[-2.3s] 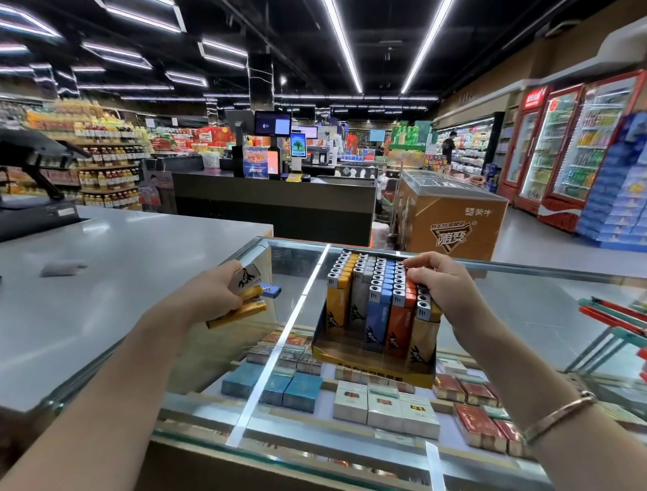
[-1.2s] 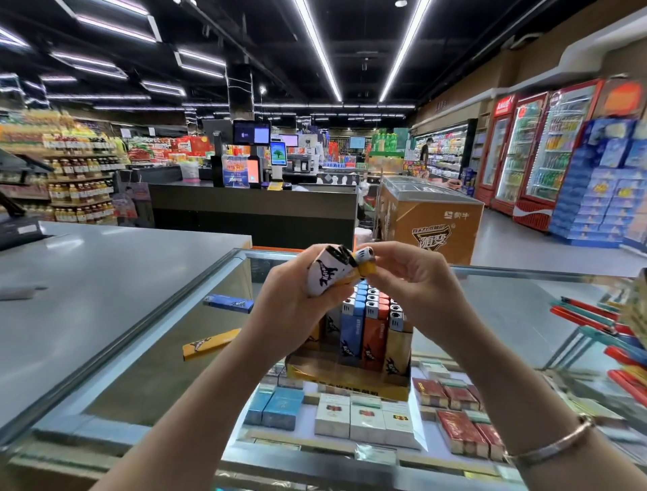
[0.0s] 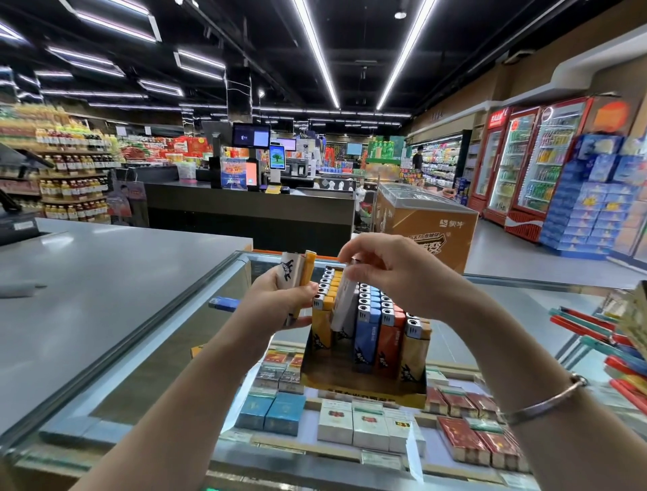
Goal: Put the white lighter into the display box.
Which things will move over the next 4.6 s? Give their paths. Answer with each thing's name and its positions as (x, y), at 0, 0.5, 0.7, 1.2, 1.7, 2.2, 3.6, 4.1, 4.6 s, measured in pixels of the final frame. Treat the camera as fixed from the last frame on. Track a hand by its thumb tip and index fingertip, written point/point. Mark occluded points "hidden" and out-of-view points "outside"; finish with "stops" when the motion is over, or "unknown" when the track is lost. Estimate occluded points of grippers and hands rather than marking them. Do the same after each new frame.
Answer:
white lighter: (344, 302) (345, 320) stops
white lighter: hidden hidden hidden hidden hidden hidden (313, 279) (360, 236) (372, 266)
white lighter: (289, 271) (291, 272) (291, 272) (291, 272) (325, 288) (295, 278) (295, 279) (272, 262) (317, 288)
yellow lighter: (307, 269) (309, 270) (309, 270) (310, 270) (323, 283) (341, 299) (328, 334) stops
left hand: (319, 285)/(310, 274) (320, 284)/(312, 272) (320, 284)/(310, 273) (322, 285)/(311, 274) (353, 301)/(352, 269) (316, 292)/(314, 286) (326, 270)/(339, 273) (307, 266)/(309, 250) (345, 304)/(343, 294)
right hand: (343, 268)/(335, 265) (331, 294)/(329, 283) (336, 293)/(321, 284) (342, 294)/(327, 291) (347, 288)/(344, 265) (350, 283)/(346, 265) (305, 322)/(302, 292) (376, 255)/(377, 241) (385, 246)/(385, 232)

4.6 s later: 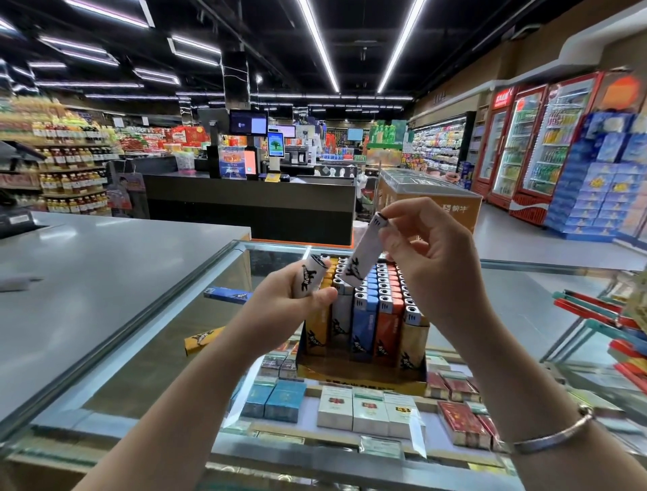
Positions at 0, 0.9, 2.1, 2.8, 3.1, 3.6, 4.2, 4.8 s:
white lighter: (365, 251) (340, 321) (341, 319) hidden hidden hidden hidden hidden
white lighter: (310, 275) (311, 278) (340, 264) (342, 315) (340, 318) (341, 326) stops
yellow lighter: (203, 339) (203, 339) (203, 339) (203, 339) (203, 339) (203, 339) (235, 332) (238, 292)
blue lighter: (226, 295) (226, 295) (226, 295) (226, 295) (226, 295) (226, 295) (226, 295) (250, 300)
left hand: (339, 291)/(338, 281) (337, 301)/(336, 289) (335, 277)/(339, 255) (332, 345)/(338, 257) (330, 344)/(337, 258) (326, 346)/(339, 258) (243, 339)/(245, 321) (233, 295)/(240, 287)
right hand: (379, 230)/(378, 215) (338, 289)/(336, 292) (339, 276)/(329, 238) (335, 288)/(320, 274) (333, 299)/(323, 280) (342, 297)/(329, 279) (363, 272)/(362, 279) (363, 270)/(362, 278)

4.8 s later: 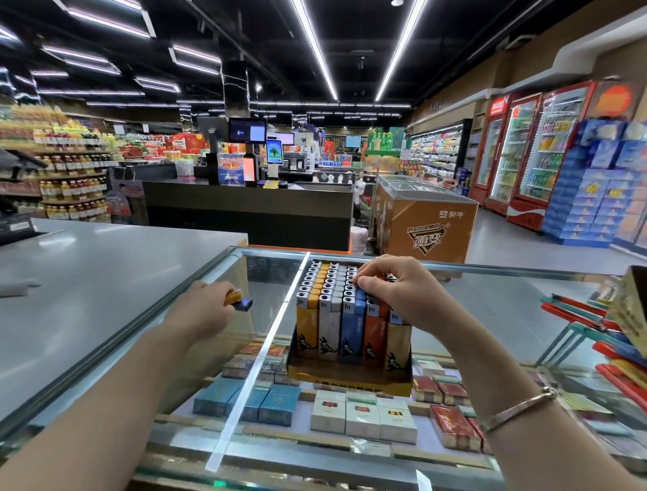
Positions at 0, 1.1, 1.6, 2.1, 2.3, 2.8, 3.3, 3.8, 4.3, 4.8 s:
yellow lighter: (233, 297) (293, 250) (290, 268) (300, 279) (300, 280) (299, 279) (300, 279) (298, 279) (305, 285) (333, 271)
blue lighter: (242, 304) (320, 245) (363, 269) (354, 329) (354, 329) (343, 330) (349, 332) (351, 335) (349, 340) (349, 340)
left hand: (228, 300)/(235, 292) (340, 252)/(327, 246) (315, 270)/(328, 266) (323, 285)/(335, 288) (324, 285)/(335, 286) (325, 285)/(335, 287) (324, 284)/(334, 286) (325, 278)/(334, 283) (318, 253)/(321, 282) (316, 263)/(345, 276)
right hand: (352, 275)/(350, 283) (334, 282)/(337, 264) (383, 251)/(377, 236) (342, 304)/(324, 289) (343, 300)/(327, 288) (339, 308)/(321, 297) (341, 310)/(323, 303) (344, 313)/(342, 312) (317, 299)/(320, 271) (332, 289)/(335, 245)

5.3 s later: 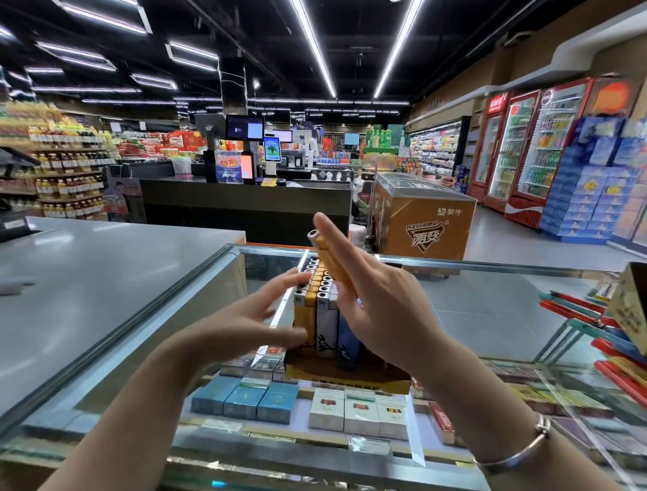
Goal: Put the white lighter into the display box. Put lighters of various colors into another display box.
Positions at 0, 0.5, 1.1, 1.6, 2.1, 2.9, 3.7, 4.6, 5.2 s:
white lighter: (327, 327) (327, 327) (327, 327) (327, 327) (327, 327) (327, 327) (288, 327) hidden hidden
yellow lighter: (331, 259) (302, 326) (314, 322) (324, 318) (303, 316) (303, 327) (266, 323) hidden hidden
blue lighter: (348, 336) (348, 336) (348, 336) (348, 336) (348, 336) (348, 336) (311, 326) hidden hidden
display box full of lighters: (349, 330) (349, 330) (349, 330) (349, 330) (349, 330) (352, 327) (314, 316) (284, 312) (284, 312)
black and yellow cardboard display box: (629, 305) (629, 305) (629, 305) (629, 305) (629, 305) (629, 305) (629, 305) outside outside
left hand: (318, 333)/(322, 269) (306, 366)/(321, 277) (324, 322)/(316, 271) (309, 366)/(310, 263) (305, 374)/(312, 265) (316, 356)/(305, 265) (311, 305)/(272, 257) outside (595, 294)/(564, 269)
right hand: (334, 285)/(316, 217) (316, 301)/(312, 302) (301, 357)/(283, 310) (314, 308)/(305, 275) (296, 321)/(299, 293) (404, 267)/(404, 270) (361, 265)/(347, 278) outside outside

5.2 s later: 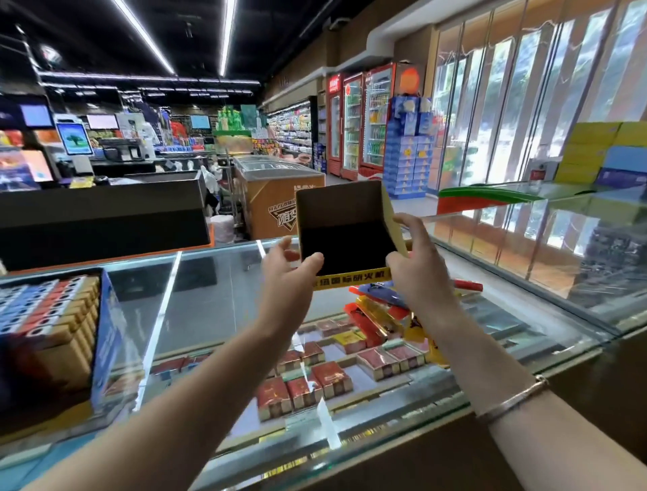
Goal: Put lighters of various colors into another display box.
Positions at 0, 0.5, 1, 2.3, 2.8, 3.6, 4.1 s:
black and yellow cardboard display box: (346, 234) (245, 298) (247, 299) (222, 310) (222, 310) (239, 309) (251, 316)
red lighter: hidden hidden hidden (217, 255) (177, 263) (173, 271) (180, 283)
yellow lighter: hidden hidden hidden (261, 269) (254, 285) hidden hidden
red lighter: hidden hidden hidden (260, 231) (259, 236) (197, 233) (198, 249)
left hand: (318, 252)/(303, 234) (212, 329)/(193, 266) (211, 329)/(200, 263) (202, 314)/(199, 247) (184, 258)/(194, 247) (204, 321)/(198, 269) (205, 333)/(201, 271)
right hand: (395, 252)/(386, 216) (290, 307)/(288, 276) (352, 338)/(358, 293) (221, 246)/(233, 232) (223, 243)/(234, 244) (185, 254)/(174, 235) (191, 265)/(180, 250)

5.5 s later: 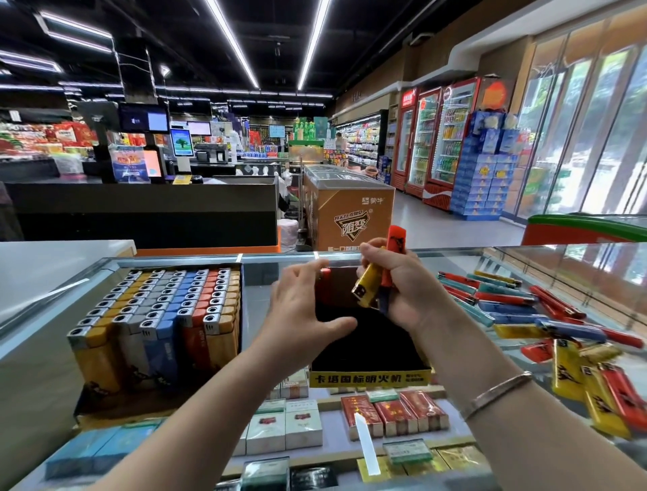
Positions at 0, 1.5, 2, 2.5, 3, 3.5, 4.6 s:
black and yellow cardboard display box: (366, 329) (353, 330) (353, 330) (355, 329) (358, 333) (362, 337) (362, 337)
yellow lighter: (368, 283) (331, 286) (329, 289) (338, 287) (377, 287) hidden hidden
red lighter: (394, 251) (400, 256) (398, 256) (398, 255) (400, 256) (412, 259) (427, 237)
blue lighter: (384, 300) (422, 310) (421, 311) (422, 311) (420, 311) (420, 304) (403, 258)
left hand: (359, 318)/(337, 256) (346, 275)/(336, 267) (339, 265)/(333, 262) (343, 268)/(343, 266) (383, 268)/(380, 268) (393, 268)/(389, 267) (408, 274)/(407, 257)
right hand: (357, 248)/(363, 247) (380, 274)/(380, 271) (379, 274)/(380, 272) (379, 276)/(381, 273) (378, 276)/(379, 277) (380, 270)/(383, 276) (396, 224)/(382, 224)

